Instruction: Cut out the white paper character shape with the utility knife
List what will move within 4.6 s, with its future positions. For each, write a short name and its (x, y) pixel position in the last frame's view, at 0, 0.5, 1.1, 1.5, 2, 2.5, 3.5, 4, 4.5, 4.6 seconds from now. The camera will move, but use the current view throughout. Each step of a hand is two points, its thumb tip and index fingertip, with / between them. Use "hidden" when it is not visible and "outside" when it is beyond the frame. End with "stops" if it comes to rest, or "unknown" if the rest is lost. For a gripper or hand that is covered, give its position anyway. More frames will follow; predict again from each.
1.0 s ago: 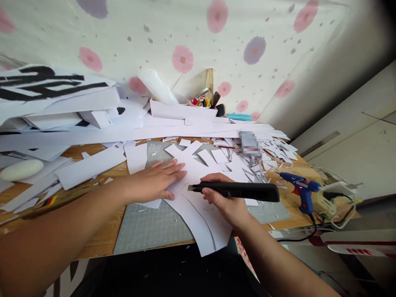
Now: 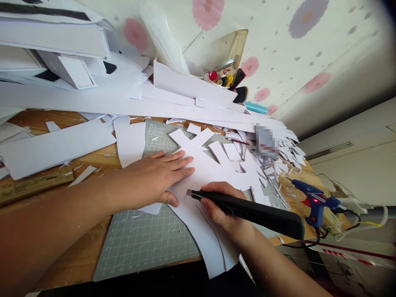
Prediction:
black utility knife: (247, 211) (246, 225) (262, 241) (282, 260) (289, 209) (224, 159) (218, 159) (218, 157) (219, 150) (220, 150)
right hand: (202, 202)/(201, 192) (201, 206)/(198, 199) (214, 221)/(213, 211) (226, 235)/(224, 224) (246, 206)/(240, 186) (195, 168)/(204, 174) (187, 176)/(197, 178) (188, 174)/(198, 176) (193, 168)/(201, 169) (195, 166)/(202, 168)

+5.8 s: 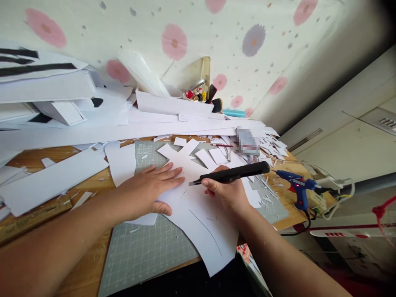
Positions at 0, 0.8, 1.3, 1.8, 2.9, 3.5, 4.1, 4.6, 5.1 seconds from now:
black utility knife: (232, 174) (227, 184) (230, 193) (232, 193) (243, 204) (251, 210) (284, 221) (280, 199) (263, 167)
large white paper sheet with cutouts: (193, 196) (192, 197) (193, 195) (191, 195) (190, 196) (190, 196) (193, 195) (183, 189) (174, 181)
left hand: (171, 212)/(184, 178) (170, 212)/(186, 182) (170, 210)/(184, 181) (169, 208)/(184, 181) (169, 207)/(185, 186) (167, 205)/(184, 185) (165, 202)/(179, 180) (157, 209)/(160, 189) (157, 216)/(160, 193)
right hand: (201, 181)/(211, 183) (195, 187)/(210, 191) (197, 193)/(213, 198) (200, 194)/(211, 197) (210, 201)/(206, 194) (216, 206)/(212, 198) (248, 213)/(243, 208) (254, 200)/(247, 191) (238, 164)/(239, 158)

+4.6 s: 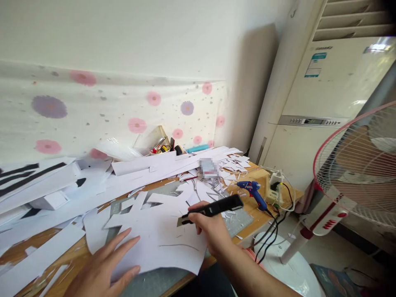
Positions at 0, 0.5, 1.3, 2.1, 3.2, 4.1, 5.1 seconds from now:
black utility knife: (212, 210) (203, 189) (192, 217) (189, 219) (193, 230) (180, 195) (177, 202)
large white paper sheet with cutouts: (155, 233) (146, 228) (145, 229) stops
left hand: (129, 261)/(134, 241) (130, 269)/(133, 245) (167, 271)/(167, 245) (156, 256)/(166, 244) (151, 253)/(166, 244) (159, 262)/(166, 247) (158, 257)/(166, 245)
right hand: (191, 218)/(189, 213) (184, 194)/(185, 189) (171, 221)/(173, 215) (169, 222)/(168, 218) (174, 230)/(171, 226) (164, 211)/(163, 208) (161, 221)/(159, 219)

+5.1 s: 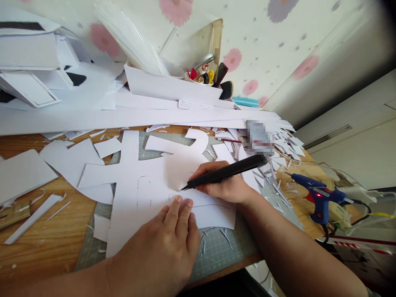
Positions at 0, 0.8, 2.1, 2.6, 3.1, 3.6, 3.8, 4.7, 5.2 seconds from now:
black utility knife: (225, 172) (235, 170) (248, 210) (246, 209) (244, 214) (243, 222) (247, 227) (273, 198) (248, 184)
left hand: (185, 238)/(194, 218) (175, 238)/(194, 218) (181, 231)/(194, 216) (181, 231)/(193, 216) (182, 231)/(194, 215) (176, 229)/(192, 215) (176, 228)/(191, 215) stops
right hand: (195, 189)/(190, 184) (208, 186)/(208, 184) (209, 197)/(209, 186) (210, 196)/(208, 186) (205, 196)/(203, 189) (208, 199)/(205, 193) (209, 203)/(206, 198) (231, 200)/(230, 187) (220, 199)/(216, 189)

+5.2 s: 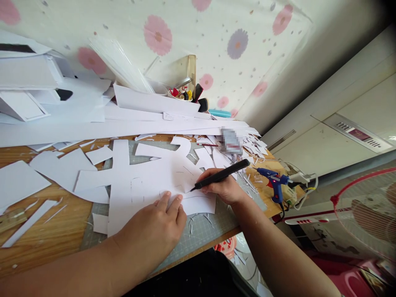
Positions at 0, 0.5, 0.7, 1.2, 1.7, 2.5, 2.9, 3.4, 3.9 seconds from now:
black utility knife: (221, 176) (220, 174) (220, 175) (221, 175) (222, 170) (223, 165) (241, 159) (243, 181) (237, 179)
left hand: (168, 217)/(180, 208) (171, 218)/(181, 207) (171, 219)/(181, 207) (171, 224)/(181, 210) (172, 226)/(182, 210) (171, 220)/(181, 209) (167, 217)/(179, 208) (173, 216)/(181, 210) (174, 224)/(183, 215)
right hand: (201, 190)/(198, 183) (201, 190)/(198, 183) (201, 190)/(198, 183) (204, 189)/(201, 184) (208, 185)/(204, 180) (209, 183)/(207, 175) (224, 167)/(222, 160) (221, 182)/(224, 166) (214, 183)/(215, 173)

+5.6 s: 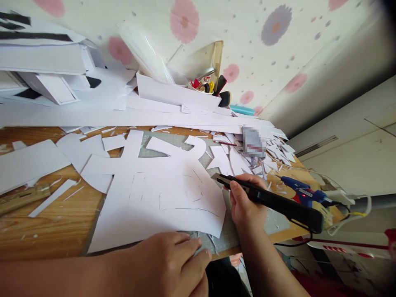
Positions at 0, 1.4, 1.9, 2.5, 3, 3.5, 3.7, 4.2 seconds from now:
black utility knife: (267, 200) (242, 199) (241, 199) (241, 204) (244, 214) (247, 224) (248, 227) (249, 244)
left hand: (200, 292)/(207, 279) (188, 223)/(199, 208) (188, 221)/(198, 208) (186, 220)/(198, 207) (184, 219)/(198, 207) (186, 217)/(198, 207) (183, 218)/(198, 207) (183, 219)/(198, 207)
right hand: (232, 183)/(238, 180) (211, 188)/(210, 179) (210, 187)/(210, 180) (212, 190)/(211, 184) (215, 195)/(214, 189) (214, 201)/(214, 196) (215, 203)/(214, 198) (215, 212)/(215, 207)

